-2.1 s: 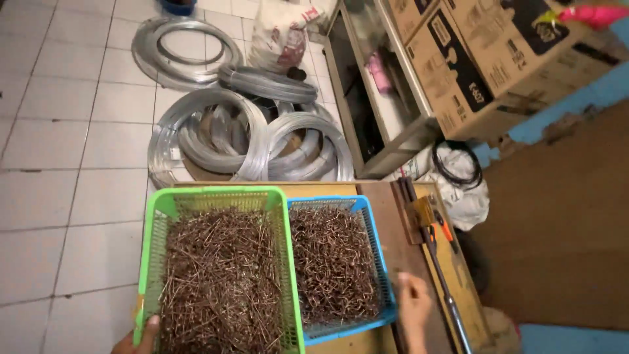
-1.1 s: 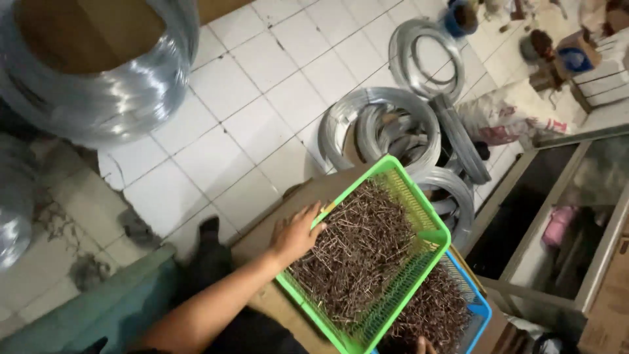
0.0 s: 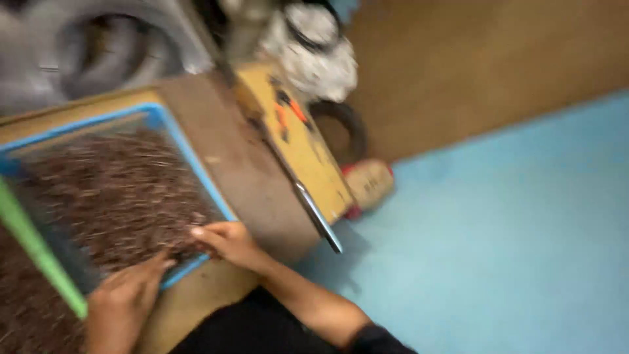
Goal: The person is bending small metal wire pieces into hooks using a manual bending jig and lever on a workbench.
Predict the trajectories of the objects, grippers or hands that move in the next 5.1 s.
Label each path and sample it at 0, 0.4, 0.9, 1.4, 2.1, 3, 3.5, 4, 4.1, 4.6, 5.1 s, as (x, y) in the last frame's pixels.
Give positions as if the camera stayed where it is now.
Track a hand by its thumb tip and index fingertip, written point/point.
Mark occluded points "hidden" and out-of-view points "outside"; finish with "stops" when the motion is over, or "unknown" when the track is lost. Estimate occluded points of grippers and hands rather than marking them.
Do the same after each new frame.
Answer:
long steel bending lever: (293, 179) (293, 179) (274, 159) (281, 164) (297, 154) (298, 147) (296, 147) (298, 148) (299, 146) (288, 156) (288, 149)
short copper-colored wire piece: (183, 243) (179, 240) (159, 192) (212, 160) (215, 124) (216, 121) (224, 119) (227, 114) (226, 114) (229, 110) (229, 107)
left hand: (165, 269)/(166, 252) (164, 256)/(164, 244) (145, 207)/(142, 203) (203, 165)/(202, 162) (205, 131)/(205, 129) (205, 131)/(208, 136) (208, 123)/(212, 132) (214, 123)/(217, 128) (216, 122)/(220, 126) (218, 113)/(223, 120) (224, 111)/(223, 112)
right hand: (197, 231)/(193, 242) (194, 223)/(191, 233) (279, 169)/(292, 160) (284, 179)/(294, 178) (289, 159)/(295, 160) (291, 150)/(299, 157) (291, 151)/(300, 156) (292, 151)/(301, 157) (292, 149)/(302, 155) (284, 163)/(294, 167) (283, 156)/(293, 167)

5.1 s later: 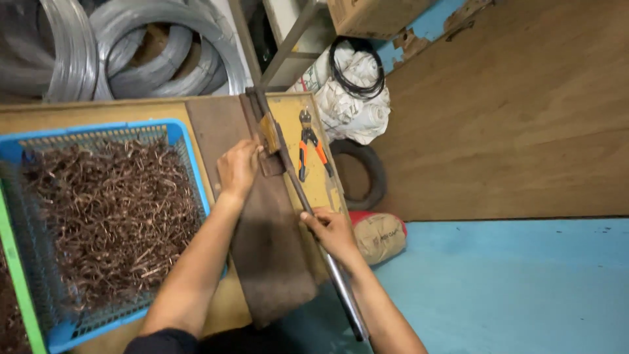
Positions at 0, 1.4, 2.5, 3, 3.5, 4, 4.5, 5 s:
long steel bending lever: (309, 214) (303, 216) (296, 212) (295, 206) (293, 207) (295, 210) (296, 212) (323, 212)
short copper-colored wire piece: (266, 149) (266, 155) (267, 154) (267, 153) (267, 153) (267, 153) (268, 157) (272, 163)
left hand: (261, 152)/(260, 152) (259, 151)/(260, 149) (263, 156)/(263, 153) (267, 151)/(264, 147) (268, 147)/(265, 149) (268, 156)/(267, 150) (265, 161)/(265, 156) (269, 167)/(265, 148)
right hand: (302, 217)/(308, 231) (297, 219)/(306, 232) (294, 196)/(290, 238) (292, 199)/(290, 233) (289, 196)/(285, 229) (289, 210)/(295, 210) (288, 209)/(294, 211) (306, 188)/(310, 195)

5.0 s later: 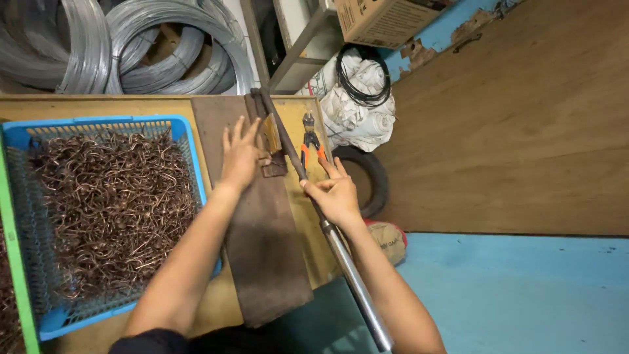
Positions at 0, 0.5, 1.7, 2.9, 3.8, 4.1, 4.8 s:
long steel bending lever: (319, 208) (300, 214) (284, 208) (284, 208) (284, 208) (284, 208) (294, 218)
short copper-colored wire piece: (272, 157) (249, 181) hidden hidden hidden hidden hidden
short copper-colored wire piece: hidden hidden hidden hidden (88, 213) (154, 199) (207, 165)
left hand: (268, 161)/(266, 142) (236, 188)/(238, 183) (130, 181)/(130, 174) outside (54, 234)/(60, 226) (114, 210)/(117, 206) (207, 168)/(205, 168)
right hand: (304, 183)/(307, 191) (290, 201)/(295, 204) (159, 173)/(159, 168) outside (111, 198)/(124, 191) (189, 189)/(196, 178) (289, 219)/(300, 220)

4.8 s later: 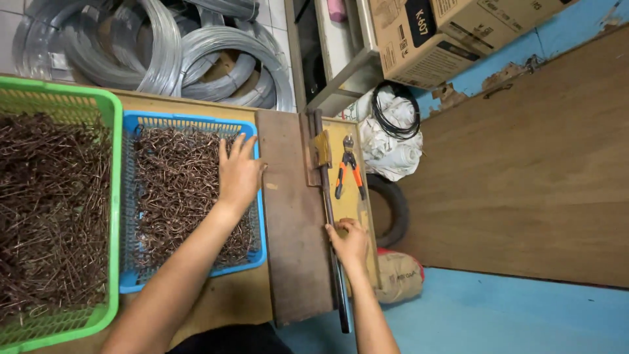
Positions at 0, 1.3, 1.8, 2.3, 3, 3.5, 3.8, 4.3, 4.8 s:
long steel bending lever: (331, 226) (358, 219) (351, 223) (359, 222) (347, 221) (346, 221) (345, 225) (341, 224) (335, 219)
short copper-colored wire piece: (268, 165) (307, 157) (315, 158) (314, 159) (319, 163) (315, 160) (313, 159) (316, 159) hidden
left hand: (268, 168)/(266, 168) (295, 158)/(289, 144) (306, 160)/(306, 157) (305, 160)/(305, 158) (313, 162)/(312, 160) (318, 139)/(317, 137) (306, 162)/(307, 158) (312, 159)/(311, 157) (315, 158)/(316, 155)
right hand: (326, 227)/(335, 229) (351, 216)/(359, 219) (345, 220)/(354, 222) (350, 217)/(361, 219) (339, 221)/(353, 224) (338, 222)/(352, 225) (337, 223)/(349, 226) (332, 225)/(346, 228) (334, 223)/(339, 234)

